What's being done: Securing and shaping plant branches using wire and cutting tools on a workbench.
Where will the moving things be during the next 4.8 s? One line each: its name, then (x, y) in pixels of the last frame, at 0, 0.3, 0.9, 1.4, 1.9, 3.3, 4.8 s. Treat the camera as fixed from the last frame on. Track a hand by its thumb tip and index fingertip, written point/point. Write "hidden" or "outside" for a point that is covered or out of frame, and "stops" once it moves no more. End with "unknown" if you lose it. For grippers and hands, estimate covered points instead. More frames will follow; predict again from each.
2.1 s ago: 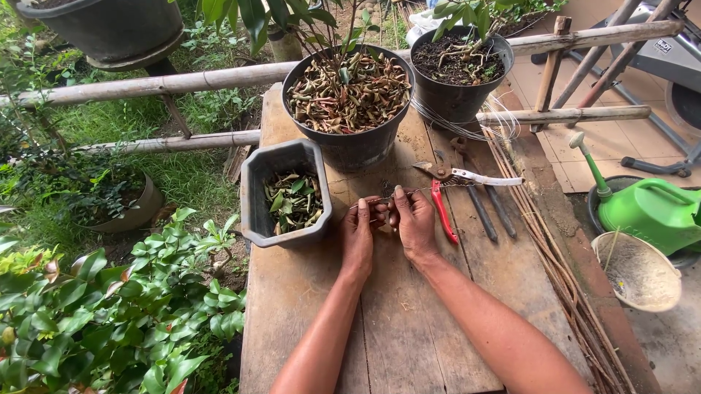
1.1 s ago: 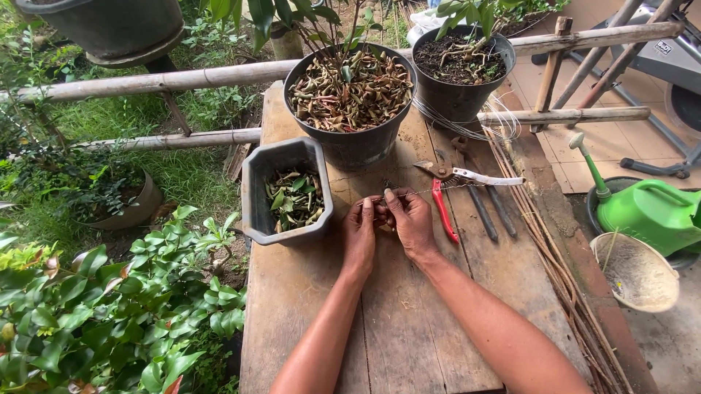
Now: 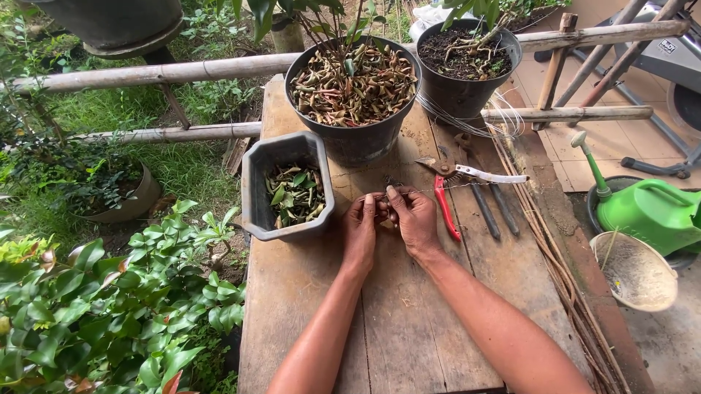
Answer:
left hand: (371, 195)/(382, 191) (370, 195)/(380, 193) (370, 194)/(380, 191) (360, 193)/(377, 191) stops

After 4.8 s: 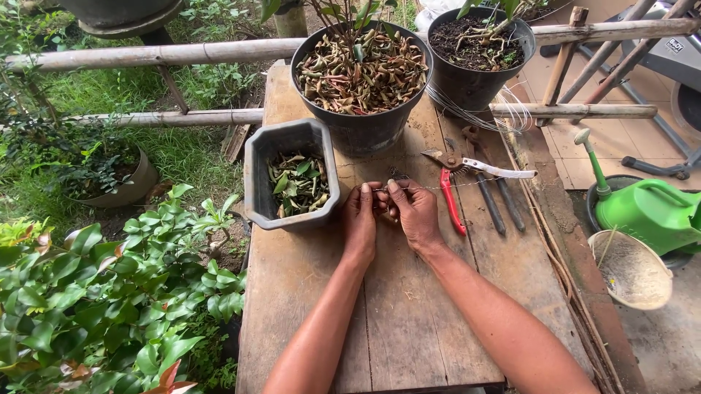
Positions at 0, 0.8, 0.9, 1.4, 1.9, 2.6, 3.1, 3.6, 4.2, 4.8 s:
thin piece of metal wire: (386, 189) (388, 188) (390, 186) (392, 188) (391, 187) (390, 186) (395, 187) (399, 186) stops
right hand: (390, 181)/(387, 189) (394, 178)/(389, 188) (397, 177)/(392, 187) (401, 177)/(395, 188) (400, 177)/(393, 186) (400, 177)/(391, 183) (406, 173)/(387, 180) (414, 175)/(402, 182) stops

